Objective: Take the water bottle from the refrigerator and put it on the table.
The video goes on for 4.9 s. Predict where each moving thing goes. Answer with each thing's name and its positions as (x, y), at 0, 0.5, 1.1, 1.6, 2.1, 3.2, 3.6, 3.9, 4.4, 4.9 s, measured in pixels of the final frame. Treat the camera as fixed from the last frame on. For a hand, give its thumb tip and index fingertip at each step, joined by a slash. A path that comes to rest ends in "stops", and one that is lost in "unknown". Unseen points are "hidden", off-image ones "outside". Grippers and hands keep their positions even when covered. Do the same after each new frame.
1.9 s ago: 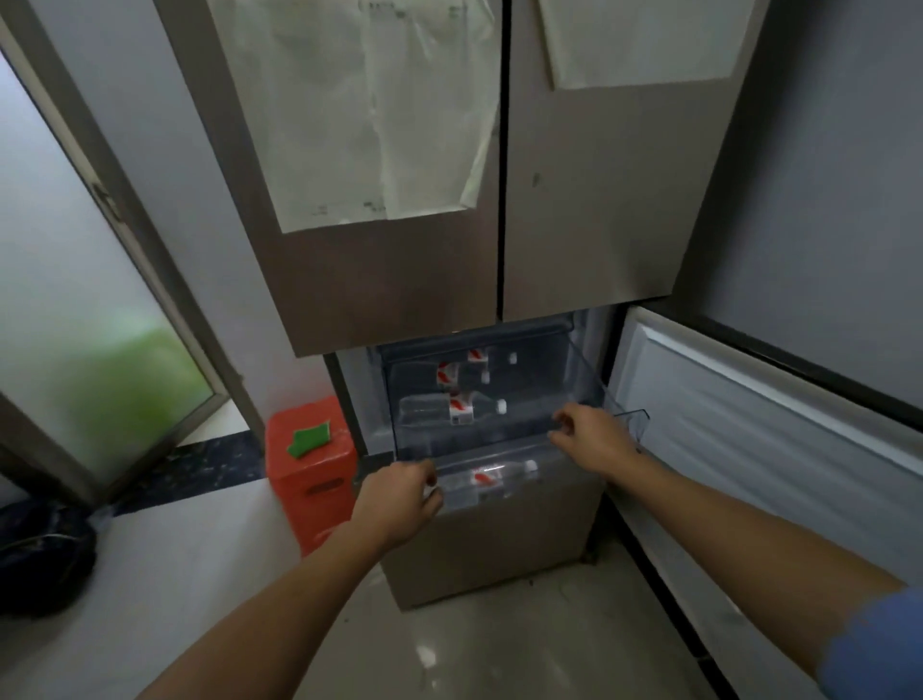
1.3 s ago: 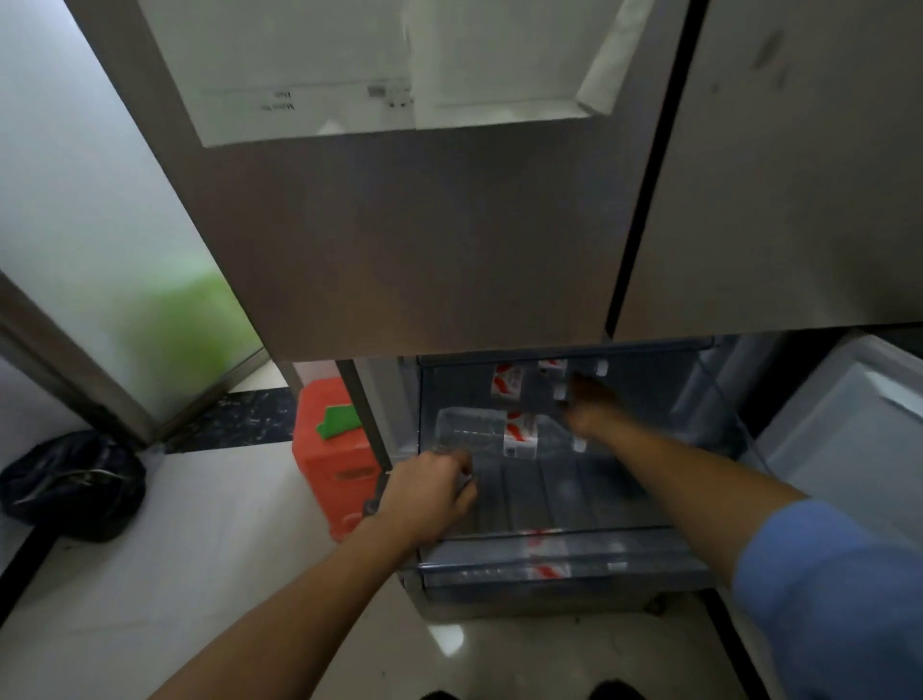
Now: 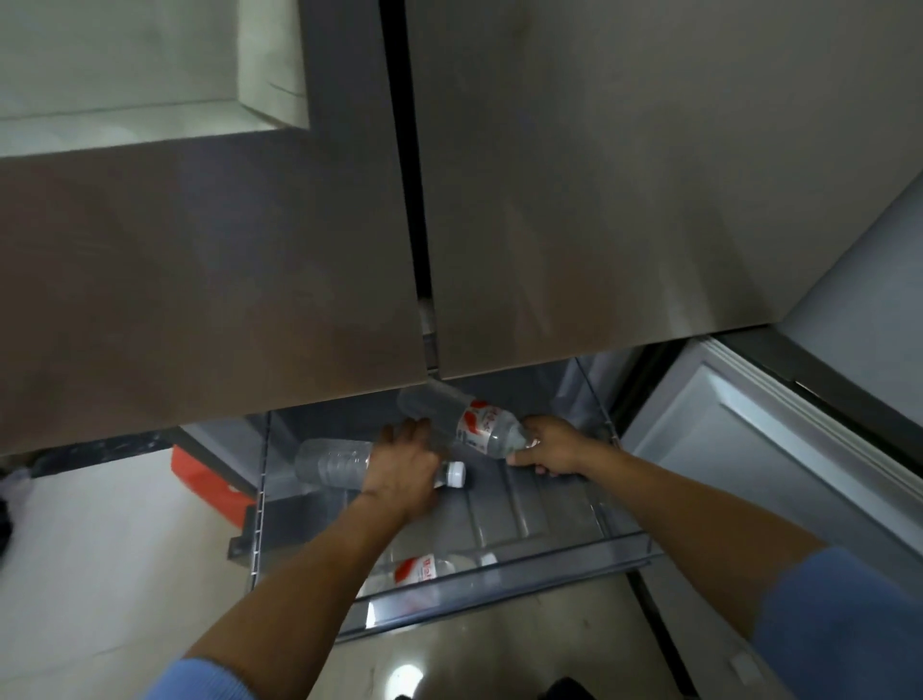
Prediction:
clear water bottle with red label: (375, 466) (341, 456) (246, 596) hidden hidden hidden hidden hidden hidden hidden
clear water bottle with red label: (470, 420) (468, 427) (474, 494) outside hidden hidden hidden hidden hidden hidden
left hand: (440, 482)/(438, 441) (370, 478)/(360, 446) (202, 524)/(150, 551) unknown
right hand: (509, 464)/(514, 440) (500, 418)/(524, 417) (499, 399)/(524, 401) outside unknown

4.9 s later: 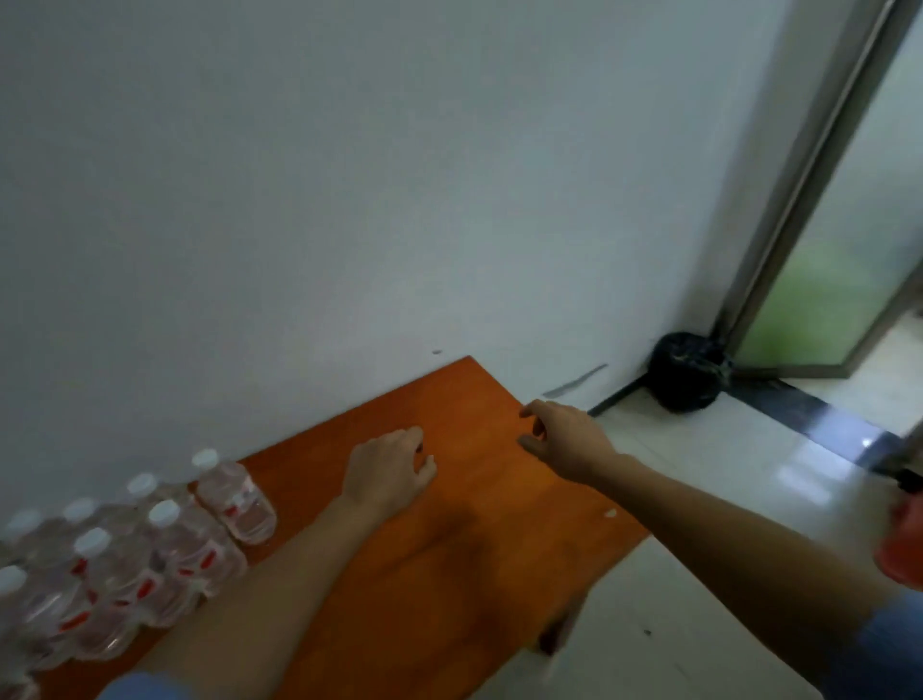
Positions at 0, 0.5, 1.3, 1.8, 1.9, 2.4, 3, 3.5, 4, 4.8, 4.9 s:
left hand: (436, 450)/(421, 450) (905, 545)/(872, 525) outside outside outside outside outside outside outside outside outside
right hand: (516, 435)/(519, 411) outside outside unknown

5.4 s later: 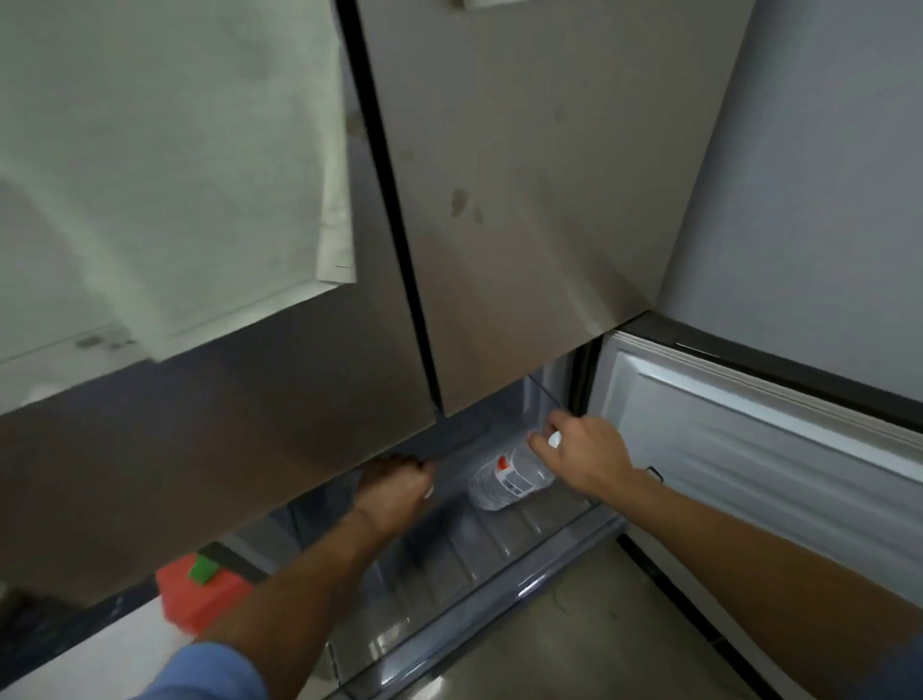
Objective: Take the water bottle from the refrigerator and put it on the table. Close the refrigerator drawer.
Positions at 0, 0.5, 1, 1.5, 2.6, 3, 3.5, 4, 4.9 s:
clear water bottle with red label: (513, 473) (517, 509) outside hidden hidden hidden hidden hidden hidden
clear water bottle with red label: (397, 483) (386, 593) outside hidden hidden hidden hidden hidden hidden
left hand: (426, 488)/(425, 469) (356, 532)/(324, 552) unknown
right hand: (529, 430)/(551, 434) (485, 453)/(502, 442) outside unknown

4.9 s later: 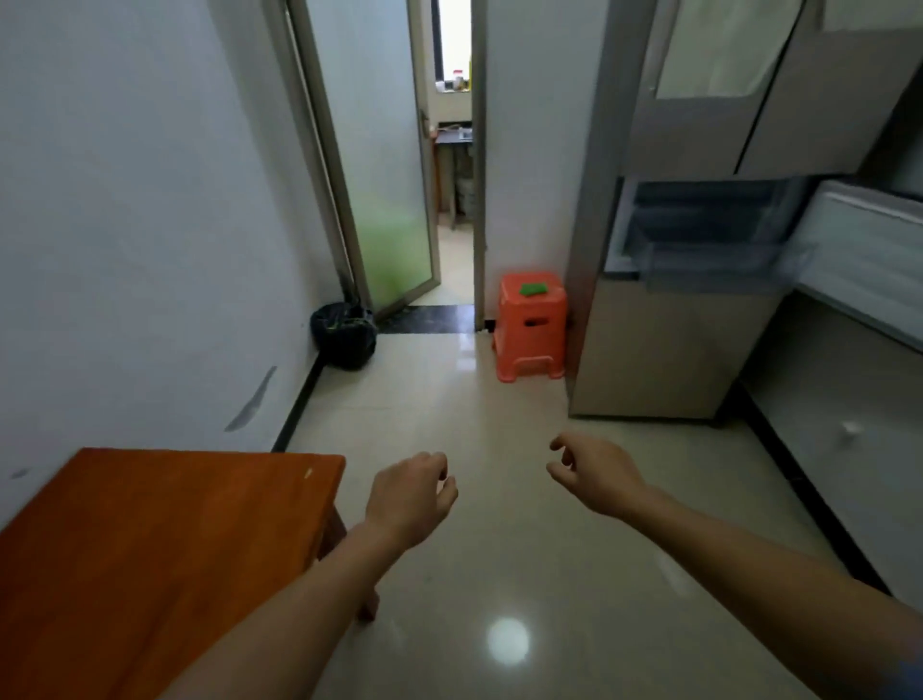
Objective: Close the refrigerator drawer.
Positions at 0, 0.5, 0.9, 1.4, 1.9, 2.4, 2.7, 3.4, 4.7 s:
clear plastic refrigerator drawer: (717, 245) (717, 245) (717, 245) (717, 245) (711, 262) (701, 254) (689, 253) (680, 248) (676, 236)
refrigerator compartment door with white lining: (865, 260) (865, 260) (865, 260) (865, 260) (865, 260) (865, 260) (865, 260) (865, 260) outside
left hand: (454, 470)/(443, 473) (597, 350)/(587, 353) (674, 290)/(662, 294) (739, 261)/(726, 266) (698, 241)/(704, 255) (688, 228)/(691, 240) (684, 213)/(674, 240) (682, 241)/(672, 229) (911, 250)/(903, 251)
right hand: (545, 461)/(550, 443) (684, 364)/(689, 359) (763, 311)/(769, 308) (811, 267)/(817, 267) (805, 251)/(797, 253) (786, 227)/(774, 233) (772, 219)/(762, 228) (747, 231)/(748, 233) outside

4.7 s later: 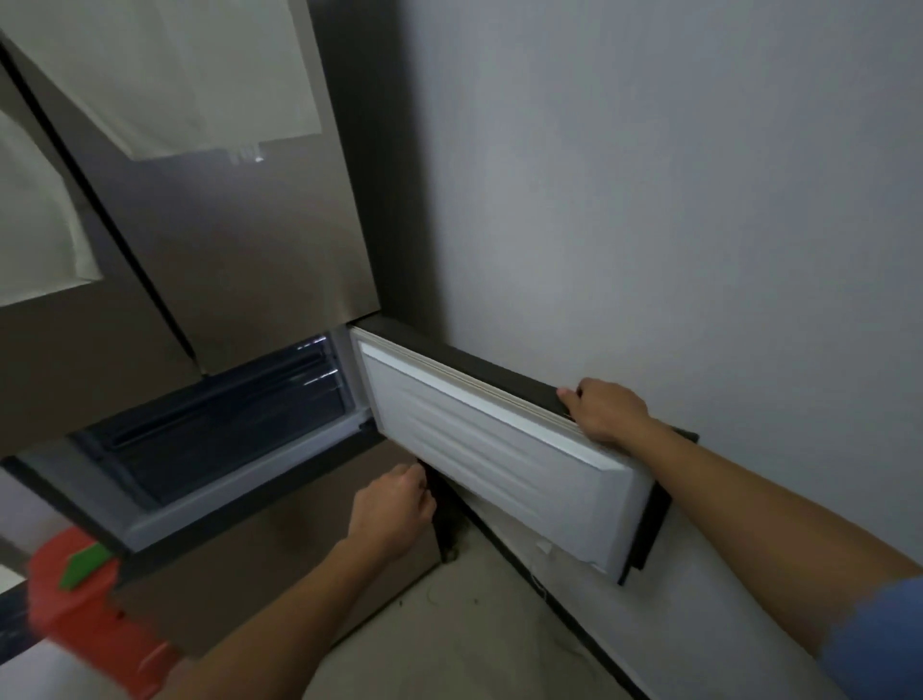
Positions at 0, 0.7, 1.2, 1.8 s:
refrigerator compartment door with white lining: (505, 450) (359, 526) (280, 474) (281, 460)
left hand: (429, 487)/(421, 496) (237, 577)/(222, 618) outside outside
right hand: (562, 385)/(581, 399) (335, 527)/(364, 528) (152, 518)/(182, 498) (156, 472)/(161, 459)

